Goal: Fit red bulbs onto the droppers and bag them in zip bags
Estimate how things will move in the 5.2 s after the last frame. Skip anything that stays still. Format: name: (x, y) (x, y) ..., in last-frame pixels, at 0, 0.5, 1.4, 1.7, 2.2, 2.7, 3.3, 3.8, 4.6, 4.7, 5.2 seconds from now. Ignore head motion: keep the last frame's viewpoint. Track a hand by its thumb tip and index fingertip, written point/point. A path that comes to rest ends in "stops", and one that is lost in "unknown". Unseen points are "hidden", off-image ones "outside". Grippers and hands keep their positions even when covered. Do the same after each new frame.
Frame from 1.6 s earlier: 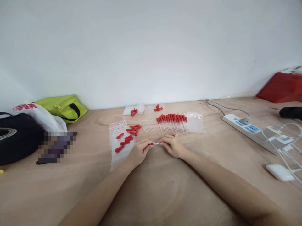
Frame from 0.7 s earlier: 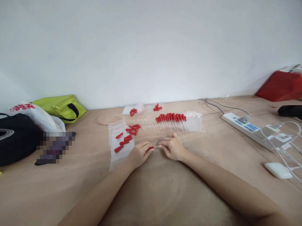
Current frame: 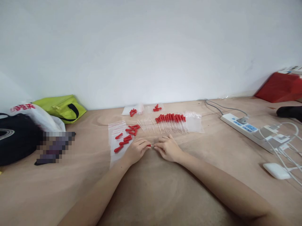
clear glass dropper tube: (155, 146) (172, 124) hidden hidden hidden hidden hidden hidden hidden hidden hidden
red rubber bulb: (118, 149) (118, 149) (118, 149) (122, 148) (130, 147) (149, 143) (150, 143) (152, 146) stops
clear glass dropper tube: hidden hidden hidden (159, 128) (159, 142) (160, 141) (159, 142) (159, 144) stops
left hand: (150, 146)/(151, 147) (147, 144)/(150, 141) (148, 145)/(150, 143) (132, 141)/(128, 139) (130, 149)/(127, 149) (151, 143)/(153, 142) (151, 144)/(154, 143) (153, 146)/(155, 148) stops
right hand: (155, 147)/(154, 149) (171, 122)/(171, 121) (158, 124)/(157, 124) (163, 126)/(164, 126) (165, 142)/(168, 139) (164, 140)/(165, 141) (163, 141)/(164, 142) (161, 143)/(164, 145) (162, 145)/(163, 147) (162, 145)/(163, 147) (158, 144)/(160, 148)

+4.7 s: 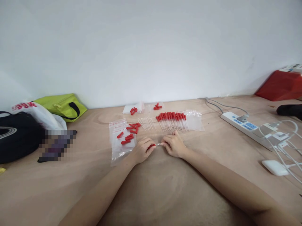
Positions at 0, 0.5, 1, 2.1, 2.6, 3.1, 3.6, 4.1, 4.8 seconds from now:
red rubber bulb: (152, 145) (153, 144) (157, 123) (153, 118) stops
clear glass dropper tube: (159, 144) (159, 144) (164, 128) hidden (157, 125) stops
red rubber bulb: hidden hidden (127, 136) (127, 136) (136, 137) (146, 139) (150, 139) (151, 140) (152, 145)
clear glass dropper tube: hidden hidden hidden hidden (166, 136) (160, 135) (159, 138) (160, 139) (159, 142)
left hand: (156, 146)/(156, 148) (155, 145)/(155, 146) (149, 140)/(148, 140) (151, 144)/(154, 141) (131, 134)/(130, 135) (150, 139)/(149, 141) (149, 140)/(153, 138) (151, 141)/(154, 140) (154, 145)/(155, 147)
right hand: (162, 143)/(163, 145) (159, 142)/(160, 145) (165, 130)/(165, 132) (154, 123)/(155, 124) (168, 136)/(167, 137) (169, 137)/(165, 138) (165, 139)/(164, 140) (165, 140)/(163, 141) (163, 142)/(160, 143)

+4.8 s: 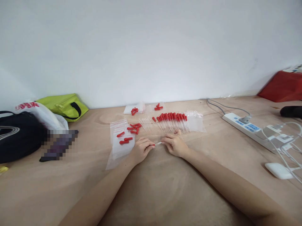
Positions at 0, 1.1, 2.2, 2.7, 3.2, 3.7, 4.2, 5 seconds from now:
red rubber bulb: (152, 146) (150, 144) (157, 121) stops
clear glass dropper tube: (159, 143) (156, 143) (161, 126) hidden hidden hidden hidden hidden
red rubber bulb: hidden (133, 132) (133, 132) (133, 132) (134, 132) (141, 134) (152, 141) (153, 146)
clear glass dropper tube: hidden hidden hidden hidden (158, 134) (162, 137) (161, 140) (160, 144)
left hand: (155, 146)/(155, 147) (152, 144)/(153, 145) (151, 145)/(153, 143) (151, 145)/(153, 143) (133, 134)/(135, 132) (141, 135)/(142, 135) (152, 142)/(154, 142) (155, 145)/(156, 147)
right hand: (164, 142)/(161, 143) (157, 146)/(157, 147) (156, 125)/(161, 124) (156, 124)/(156, 125) (160, 137)/(164, 136) (166, 138)/(167, 138) (165, 141)/(161, 141) (166, 143)/(162, 143)

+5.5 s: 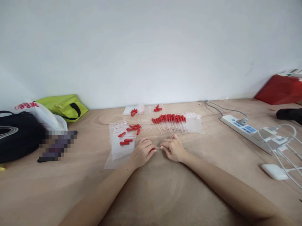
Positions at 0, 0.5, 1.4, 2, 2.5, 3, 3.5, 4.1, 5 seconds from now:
red rubber bulb: (153, 149) (151, 145) (154, 121) hidden hidden hidden hidden hidden hidden
clear glass dropper tube: (160, 148) (157, 145) (157, 127) hidden hidden hidden hidden hidden hidden
red rubber bulb: (138, 131) (138, 131) (138, 131) (141, 134) (147, 145) (147, 140) (149, 140) (151, 146) (151, 147)
clear glass dropper tube: hidden hidden hidden hidden (149, 126) (159, 132) (158, 140) (158, 144) (158, 147)
left hand: (156, 149)/(155, 151) (153, 145)/(153, 144) (149, 144)/(152, 142) (145, 140)/(145, 137) (150, 145)/(151, 141) (147, 142)/(145, 143) (147, 141)/(152, 137) (153, 146)/(154, 148) (154, 148)/(154, 149)
right hand: (162, 147)/(162, 150) (160, 146)/(160, 148) (155, 125)/(156, 126) (155, 129)/(156, 132) (151, 123)/(153, 125) (160, 132)/(160, 132) (164, 142)/(158, 141) (166, 142)/(158, 143) (160, 146)/(158, 149)

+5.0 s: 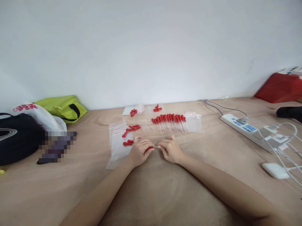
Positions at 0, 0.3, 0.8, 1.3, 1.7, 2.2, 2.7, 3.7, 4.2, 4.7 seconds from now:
red rubber bulb: (151, 148) (149, 143) (166, 122) hidden hidden hidden hidden hidden hidden hidden
bunch of clear glass dropper tubes: (145, 126) (145, 126) (145, 126) (145, 126) (146, 126) (150, 136) stops
red rubber bulb: hidden hidden hidden hidden hidden hidden (139, 134) (145, 145) (148, 147) (147, 148)
clear glass dropper tube: hidden hidden hidden hidden hidden hidden (157, 135) (161, 141) (159, 145) (157, 146)
left hand: (154, 148)/(154, 149) (150, 143)/(151, 143) (148, 143)/(149, 142) (147, 136)/(147, 131) (149, 124)/(149, 119) (154, 133)/(155, 129) (141, 136)/(137, 133) (146, 145)/(147, 141) (150, 150)/(145, 151) (150, 149)/(152, 147)
right hand: (160, 146)/(158, 149) (156, 146)/(155, 147) (167, 122)/(165, 123) (163, 123)/(164, 123) (162, 128)/(163, 131) (159, 135)/(160, 137) (157, 136)/(161, 137) (166, 144)/(163, 144) (166, 145)/(162, 146) (164, 146)/(161, 148)

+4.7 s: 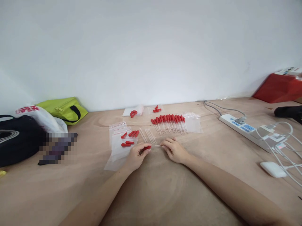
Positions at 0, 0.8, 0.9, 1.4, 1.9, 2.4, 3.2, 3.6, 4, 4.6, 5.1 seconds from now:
red rubber bulb: (147, 148) (148, 151) (148, 152) (149, 153) (147, 142) (152, 122) stops
clear glass dropper tube: (157, 146) (158, 149) (158, 150) (157, 151) (157, 144) (155, 127) stops
red rubber bulb: (130, 143) (130, 143) (130, 143) (130, 143) hidden hidden hidden (130, 140) (133, 139) (147, 144) (150, 150)
clear glass dropper tube: hidden hidden hidden hidden hidden hidden (152, 136) (153, 136) (159, 142) (157, 144) (157, 148)
left hand: (150, 149)/(152, 147) (152, 151)/(153, 153) (152, 153)/(153, 153) (153, 153)/(154, 155) (146, 145)/(146, 140) (139, 143)/(137, 140) (138, 142)/(136, 138) (133, 139)/(133, 136) (137, 138)/(135, 138) (148, 145)/(151, 144) (151, 150)/(152, 151)
right hand: (164, 147)/(160, 148) (164, 148)/(161, 149) (163, 149)/(161, 151) (161, 149)/(161, 153) (161, 146)/(158, 146) (156, 128)/(155, 127) (152, 137)/(155, 139) (154, 135)/(156, 138) (167, 143)/(164, 144) (165, 144)/(159, 144) (163, 146)/(160, 148)

